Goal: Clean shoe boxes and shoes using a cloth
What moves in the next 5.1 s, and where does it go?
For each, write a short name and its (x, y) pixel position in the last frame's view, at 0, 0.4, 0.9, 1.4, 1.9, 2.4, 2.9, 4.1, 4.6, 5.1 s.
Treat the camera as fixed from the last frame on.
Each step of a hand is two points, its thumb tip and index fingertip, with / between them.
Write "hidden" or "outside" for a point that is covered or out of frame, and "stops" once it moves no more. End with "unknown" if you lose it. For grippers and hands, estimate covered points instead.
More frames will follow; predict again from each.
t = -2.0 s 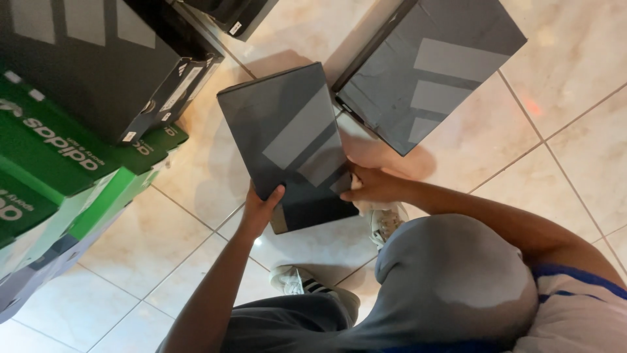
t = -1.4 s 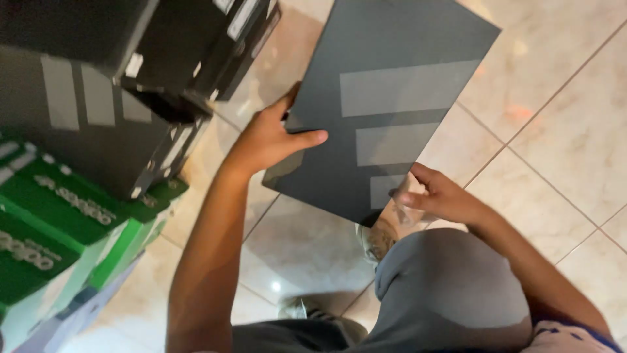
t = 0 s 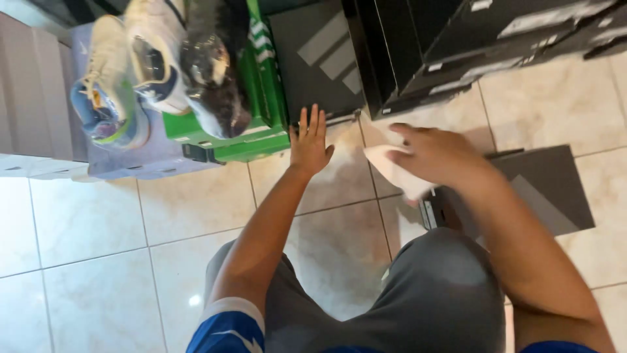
dark grey Adidas shoe box: (315, 61) (315, 61) (316, 82) (314, 86) (331, 133) (325, 178) (326, 183) (351, 194) (346, 188) (348, 188)
pale pink cloth: (400, 172) (348, 134) (349, 92) (345, 83) (364, 137) (389, 167) (347, 176) (360, 162) (348, 165) (388, 156)
left hand: (333, 147)/(324, 113) (324, 149)/(317, 115) (330, 148)/(325, 130) (305, 123)/(299, 147) (310, 166)/(299, 174) (286, 193)/(279, 185) (296, 186)/(286, 179) (315, 180)/(300, 176) (303, 177)/(297, 174) (302, 182)/(297, 180)
right hand: (397, 159)/(392, 133) (341, 120)/(348, 98) (335, 44)/(345, 35) (317, 32)/(335, 19) (342, 88)/(361, 70) (393, 145)/(389, 138) (359, 196)/(350, 176) (344, 160)/(356, 163) (359, 173)/(359, 165) (383, 158)/(396, 148)

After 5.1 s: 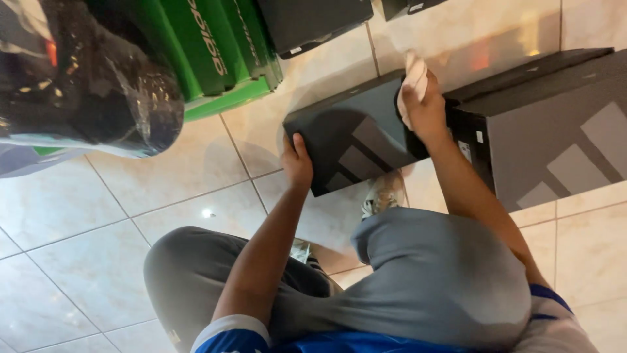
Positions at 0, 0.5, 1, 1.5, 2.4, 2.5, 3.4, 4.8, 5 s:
dark grey Adidas shoe box: (358, 135) (368, 119) (372, 107) (341, 128) (370, 119) (374, 115) (372, 110) (369, 110) (366, 101)
pale pink cloth: (412, 86) (426, 141) (383, 170) (381, 101) (422, 152) (403, 179) (429, 165) (318, 99) (314, 77)
left hand: (297, 135)/(289, 128) (303, 146)/(272, 136) (328, 128)/(312, 106) (327, 135)/(290, 115) (353, 123)/(319, 88) (352, 123)/(317, 88) (348, 115)/(337, 71) (291, 110)/(274, 95) (286, 109)/(281, 91)
right hand: (406, 92)/(424, 73) (423, 130)/(431, 128) (383, 155)/(392, 152) (383, 110)/(394, 91) (413, 154)/(424, 161) (394, 168)/(396, 185) (426, 168)/(430, 151) (315, 145)/(304, 107) (298, 126)/(299, 89)

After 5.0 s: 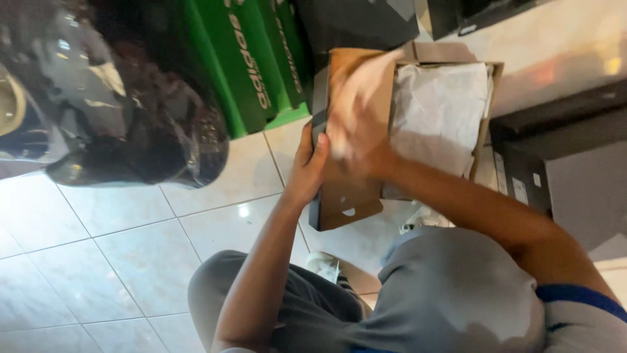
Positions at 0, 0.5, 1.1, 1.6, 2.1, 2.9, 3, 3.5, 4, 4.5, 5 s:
dark grey Adidas shoe box: (411, 132) (414, 129) (420, 129) (436, 120) (418, 145) outside outside outside stops
dark grey Adidas shoe box: (358, 24) (358, 24) (358, 24) (358, 24) (358, 24) (358, 24) (358, 24) (358, 24) outside (372, 92) (368, 124)
pale pink cloth: (358, 98) (352, 109) (367, 146) (485, 198) (450, 250) outside outside outside (444, 155) (402, 6) (443, 72)
left hand: (328, 134)/(324, 114) (330, 122)/(327, 109) (350, 136)/(351, 115) (420, 147)/(384, 110) (404, 158)/(386, 129) outside outside outside (379, 74)/(367, 27) (350, 141)/(318, 144) (314, 136)/(288, 134)
right hand: (338, 146)/(342, 110) (340, 165)/(336, 135) (380, 189)/(369, 167) (464, 210)/(478, 190) (444, 218)/(439, 205) outside outside outside (446, 141)/(444, 113) (378, 36)/outside (418, 102)/(431, 75)

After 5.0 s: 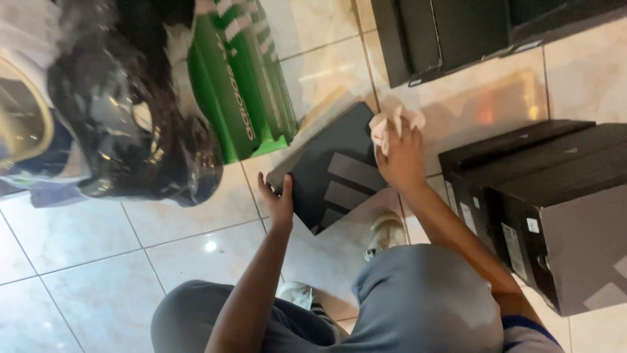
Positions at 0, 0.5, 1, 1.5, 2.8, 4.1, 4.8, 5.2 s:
dark grey Adidas shoe box: (333, 167) (345, 184) (361, 198) (358, 199) (347, 175) (374, 165) (373, 166) (375, 178)
pale pink cloth: (394, 125) (372, 115) (392, 148) (412, 134) (416, 159) (399, 229) (400, 244) (418, 237)
left hand: (286, 177)/(261, 175) (293, 175)/(280, 167) (311, 188)/(293, 174) (309, 191)/(296, 177) (316, 185)/(308, 177) (362, 178)/(353, 149) (356, 178)/(354, 148) (359, 185)/(368, 149)
right hand: (375, 148)/(384, 126) (351, 151)/(351, 124) (368, 151)/(376, 145) (384, 158)/(393, 132) (391, 175)/(405, 154) (396, 216)/(398, 220) (402, 226)/(406, 211) (428, 215)/(421, 209)

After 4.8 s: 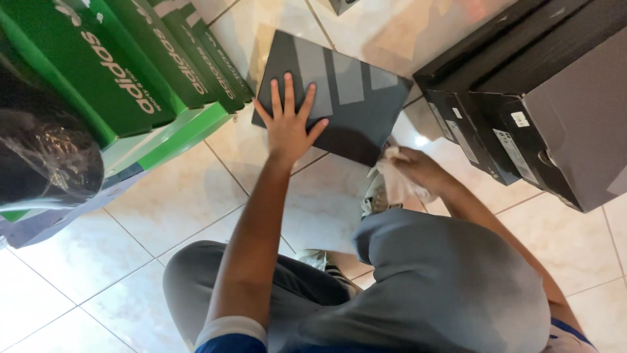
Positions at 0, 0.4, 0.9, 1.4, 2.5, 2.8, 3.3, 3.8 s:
dark grey Adidas shoe box: (333, 98) (339, 108) (334, 118) (338, 114) (342, 116) (332, 108) (322, 104) (293, 63)
pale pink cloth: (397, 178) (413, 165) (363, 177) (286, 123) (322, 124) (397, 163) (401, 152) (346, 131)
left hand: (328, 120)/(315, 87) (331, 126)/(329, 82) (296, 122)/(281, 81) (263, 118)/(241, 91) (256, 99)/(239, 88) (322, 97)/(303, 65) (332, 124)/(306, 92) (327, 121)/(317, 90)
right hand: (394, 158)/(396, 142) (418, 138)/(408, 134) (350, 178)/(343, 178) (292, 152)/(279, 119) (333, 153)/(326, 131) (393, 159)/(390, 142) (405, 176)/(420, 165) (338, 102)/(345, 84)

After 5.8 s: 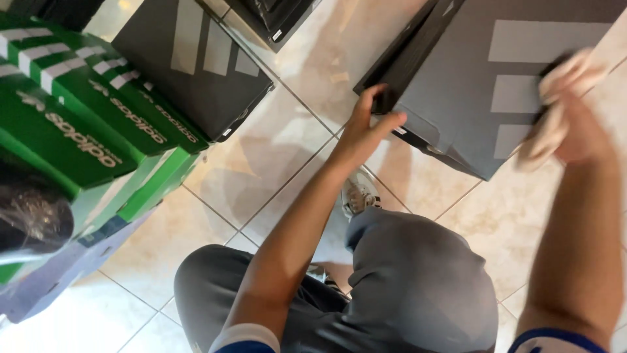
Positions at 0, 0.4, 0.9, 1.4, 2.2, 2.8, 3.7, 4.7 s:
dark grey Adidas shoe box: hidden hidden (486, 56) (486, 56) (486, 56) (486, 56) (479, 72) hidden
dark grey Adidas shoe box: (505, 78) (468, 77) (255, 147) (132, 28) (203, 61) (192, 69) (137, 55) (137, 55)
pale pink cloth: (558, 103) (525, 134) (439, 189) (336, 100) (277, 87) (279, 91) (536, 66) (459, 316)
left hand: (403, 120)/(384, 90) (345, 194)/(328, 135) outside/(144, 277) (167, 173)/(139, 158) (197, 124)/(181, 122) (207, 137)/(184, 138) (399, 106)/(377, 81) outside/(98, 351)
right hand: (581, 69)/(572, 64) (513, 138)/(509, 124) (372, 220)/(402, 161) (284, 82)/(315, 54) (253, 78)/(257, 61) (257, 88)/(260, 77) (557, 35)/(553, 39) (494, 338)/(614, 136)

